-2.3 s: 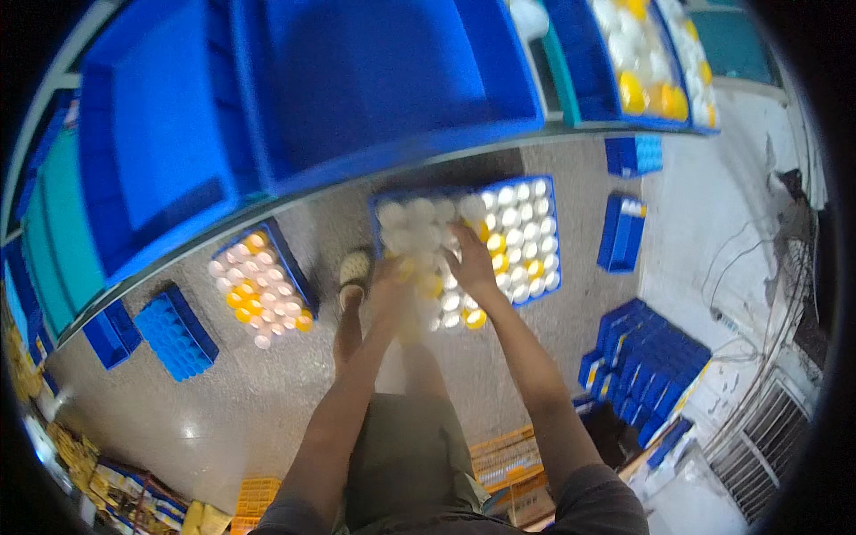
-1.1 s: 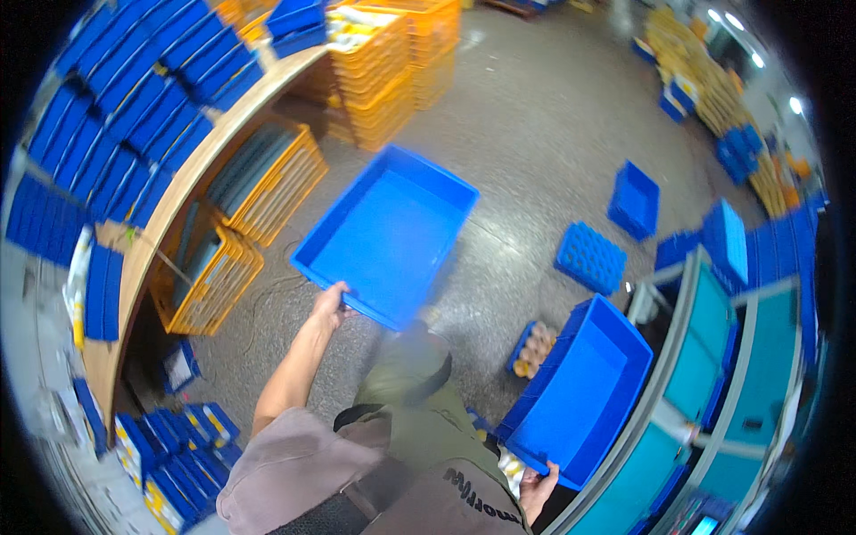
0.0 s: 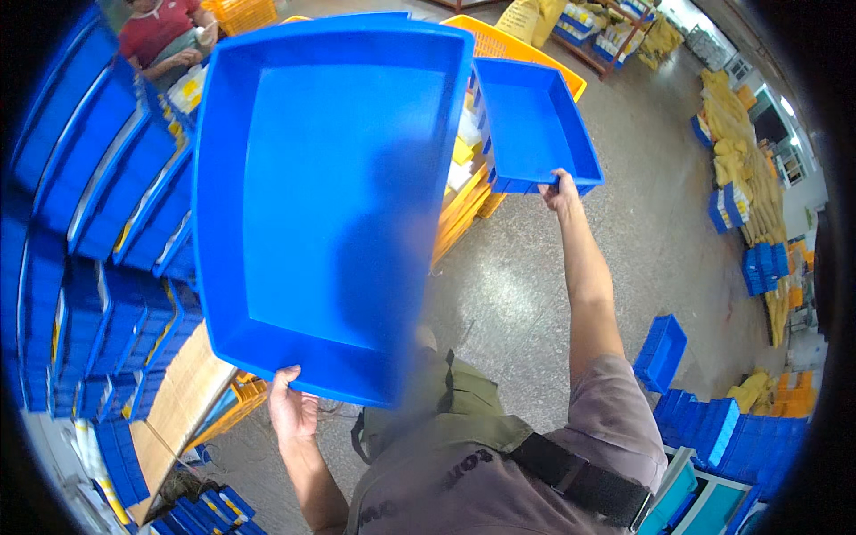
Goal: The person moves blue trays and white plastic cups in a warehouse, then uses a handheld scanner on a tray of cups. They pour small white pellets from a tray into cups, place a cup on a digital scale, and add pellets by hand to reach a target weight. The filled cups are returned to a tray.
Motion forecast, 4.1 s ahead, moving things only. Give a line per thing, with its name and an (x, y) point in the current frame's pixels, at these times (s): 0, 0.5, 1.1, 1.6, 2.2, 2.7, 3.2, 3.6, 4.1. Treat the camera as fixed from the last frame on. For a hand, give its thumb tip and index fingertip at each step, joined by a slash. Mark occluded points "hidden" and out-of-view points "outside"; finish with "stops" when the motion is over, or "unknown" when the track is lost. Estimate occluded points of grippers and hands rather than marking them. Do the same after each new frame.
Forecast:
empty blue tray: (334, 207) (465, 95) (343, 76) stops
empty blue tray: (535, 123) (522, 108) (508, 92) (495, 75) stops
green air blow gun: hidden hidden hidden hidden hidden (126, 443) (123, 426) (125, 442) (137, 467)
left hand: (293, 369)/(291, 350) (422, 203)/(424, 182) (427, 246)/(421, 263) (504, 300)/(493, 292) (510, 452)/(500, 453) (434, 515)/(426, 514) outside outside (123, 458)/(121, 466)
right hand: (551, 166)/(546, 168) (543, 140)/(535, 147) (562, 88)/(558, 86) (492, 271)/(443, 269) (517, 461)/(519, 459) (418, 514)/(413, 517) (164, 414)/(160, 398) (161, 418)/(169, 416) (186, 451)/(191, 447)

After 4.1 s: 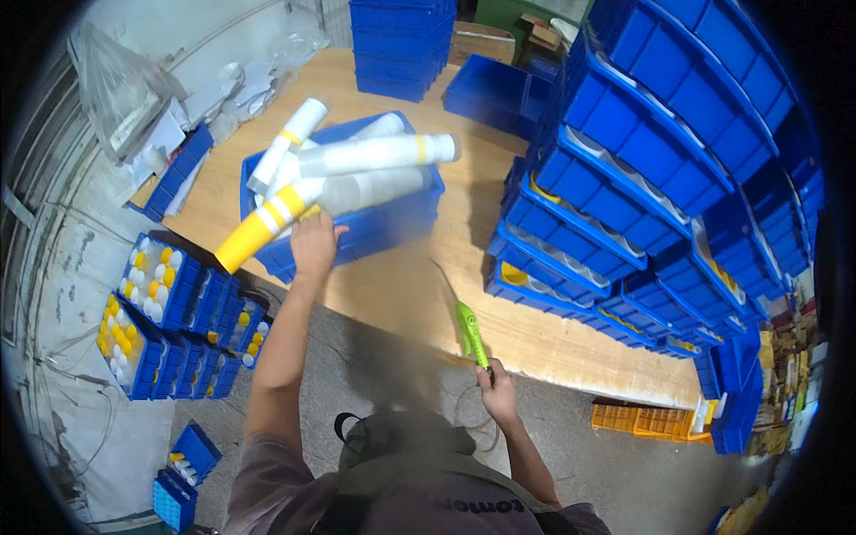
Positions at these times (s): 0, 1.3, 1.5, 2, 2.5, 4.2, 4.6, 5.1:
green air blow gun: (469, 330) (454, 300) (514, 325) (619, 413) (596, 427) (553, 411) (397, 515) outside
blue tray with stacks of nested cups: (345, 191) (219, 160) (224, 151) stops
blue tray of white and yellow cups: hidden hidden hidden (714, 21) hidden hidden (214, 486) outside
left hand: (346, 229)/(325, 224) (261, 157)/(245, 147) (421, 162)/(424, 146) unknown
right hand: (479, 368)/(484, 371) (455, 360)/(471, 352) (501, 365)/(522, 353) (560, 410)/(579, 408) (542, 413)/(549, 409) (511, 407)/(513, 387) (429, 467)/(422, 459) outside/(359, 523)

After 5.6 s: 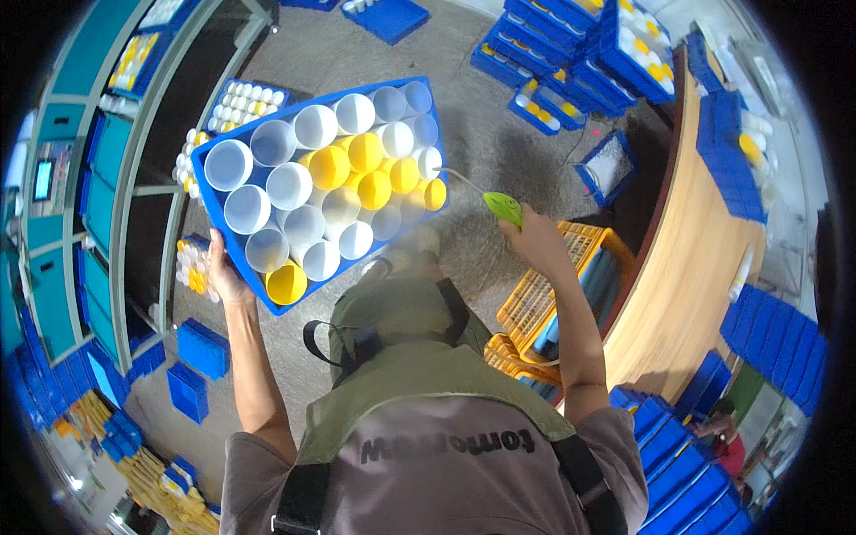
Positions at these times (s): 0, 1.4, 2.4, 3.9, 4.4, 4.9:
green air blow gun: (503, 207) (312, 330) (258, 341) (158, 253) (173, 252) (199, 282)
blue tray of white and yellow cups: (321, 187) (262, 349) (249, 371) (140, 328) (118, 304) (117, 298)
left hand: (213, 231)/(227, 217) (236, 376)/(249, 375) (229, 398)/(241, 401) (141, 386)/(141, 374) (139, 343)/(139, 328) (134, 341)/(132, 326)
right hand: (503, 224)/(519, 218) (321, 346)/(334, 324) (265, 357)/(273, 330) (155, 260)/(164, 242) (170, 264)/(180, 251) (192, 293)/(208, 287)

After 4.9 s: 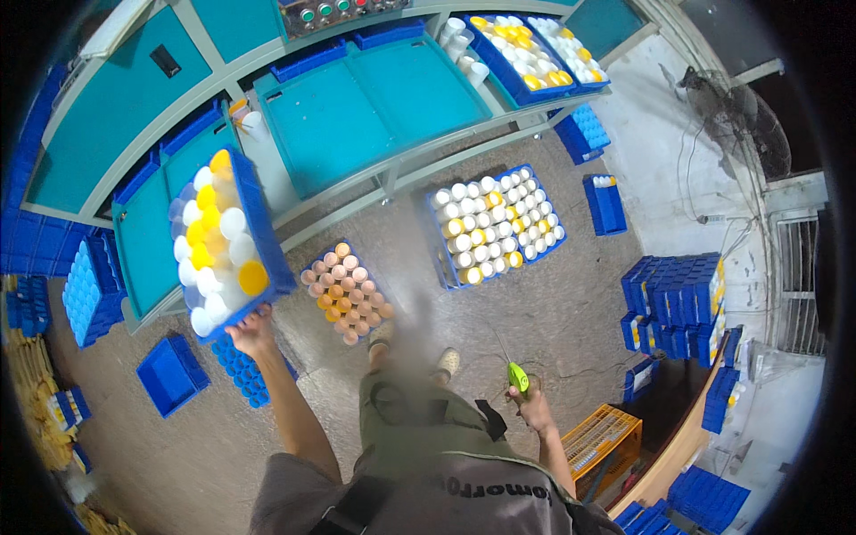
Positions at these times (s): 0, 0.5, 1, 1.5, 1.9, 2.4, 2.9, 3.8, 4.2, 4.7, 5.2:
green air blow gun: (518, 379) (524, 375) (505, 421) (531, 423) (583, 502) (560, 534) (573, 530) (584, 522) (633, 474) (628, 450) (628, 450)
blue tray of white and yellow cups: (230, 243) (304, 195) (325, 116) hidden hidden hidden hidden hidden (332, 118) stops
blue tray of white and yellow cups: hidden hidden hidden hidden hidden hidden hidden (735, 495) (688, 391) (630, 395) (606, 425)
left hand: (221, 327)/(228, 304) (289, 275)/(311, 260) (329, 165)/(341, 169) (467, 305)/(463, 314) (568, 357)/(562, 361) (671, 447)/(665, 451) unknown
right hand: (510, 387)/(516, 385) (516, 386)/(523, 386) (498, 427)/(499, 433) (520, 430)/(531, 436) (582, 496)/(583, 500) (564, 523)/(561, 529) (582, 522)/(579, 524) (584, 515)/(585, 519) (632, 477)/(631, 470) (626, 460)/(628, 453) (625, 458)/(626, 455)

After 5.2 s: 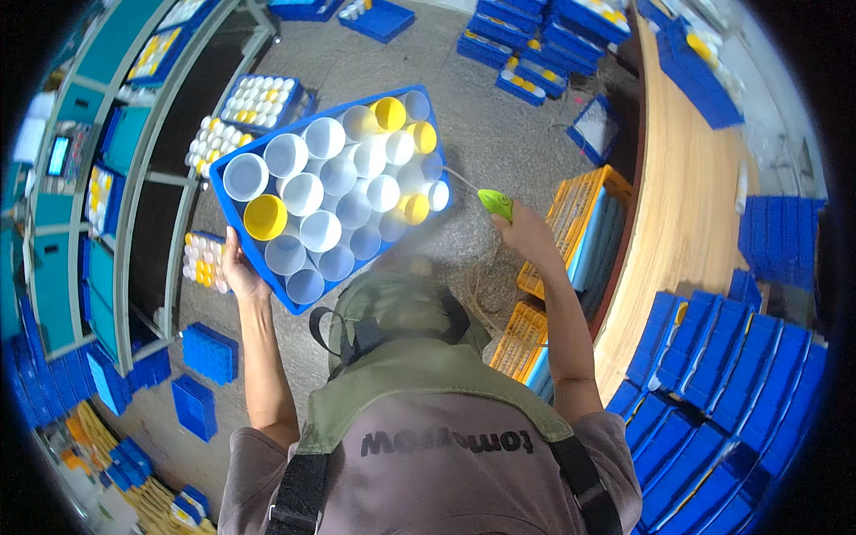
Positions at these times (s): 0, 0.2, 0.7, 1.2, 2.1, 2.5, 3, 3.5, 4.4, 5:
green air blow gun: (496, 203) (466, 211) (320, 259) (251, 240) (265, 177) (208, 187) (191, 158) (185, 86) (223, 83) (211, 114)
blue tray of white and yellow cups: (334, 194) (313, 212) (246, 241) (210, 250) (198, 251) (193, 229) (182, 174) (141, 182) (126, 139) (117, 134)
left hand: (229, 229)/(243, 215) (224, 254)/(231, 240) (204, 258)/(216, 267) (187, 265)/(194, 267) (165, 282)/(173, 275) (168, 253)/(176, 254) (149, 206)/(158, 200) (117, 243)/(124, 231) (136, 147)/(153, 144) (102, 169)/(89, 175)
right hand: (495, 219)/(510, 214) (470, 225)/(485, 214) (328, 273)/(343, 253) (257, 254)/(269, 236) (264, 191)/(286, 175) (209, 198)/(223, 177) (193, 161)/(198, 142) (184, 92)/(195, 78) (220, 87)/(230, 84) (206, 123)/(215, 120)

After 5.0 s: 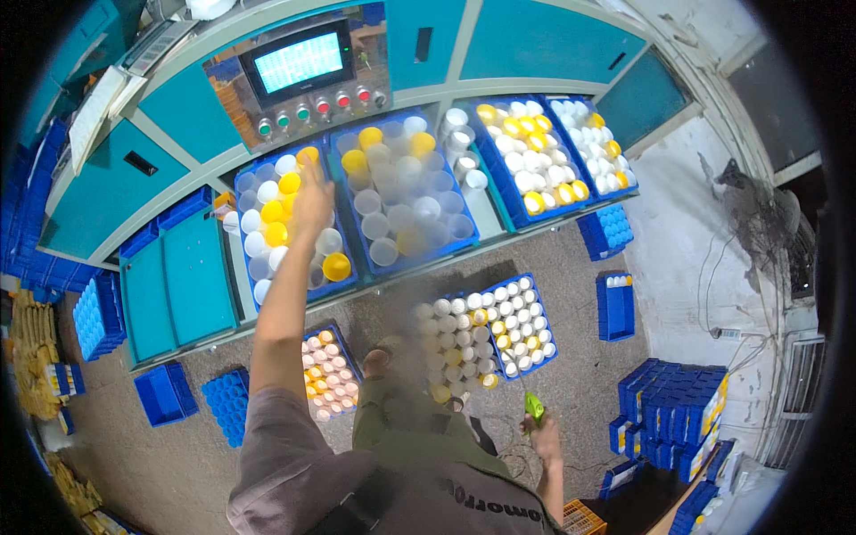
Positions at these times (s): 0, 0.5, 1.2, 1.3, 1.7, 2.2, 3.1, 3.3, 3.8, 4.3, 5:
green air blow gun: (534, 407) (499, 426) outside outside outside outside hidden hidden hidden hidden hidden
bunch of pellet-filled plastic cups: hidden hidden hidden hidden hidden hidden (564, 191) (564, 191) (564, 191) (545, 179) (570, 176)
left hand: (332, 184)/(303, 154) (302, 158)/(281, 125) (513, 477)/(514, 472) (520, 491)/(523, 487) (478, 398)/(481, 394) (598, 440)/(595, 435) (535, 483)/(524, 484) (530, 460)/(520, 459) (515, 375)/(504, 375) (512, 205)/(506, 167) (547, 193)/(548, 165)
right hand: (526, 417)/(529, 415) (491, 435)/(493, 439) outside outside outside outside (625, 453)/(627, 449) (616, 417)/(614, 411) (615, 351)/(610, 343) (538, 196)/(531, 168) (571, 189)/(563, 161)

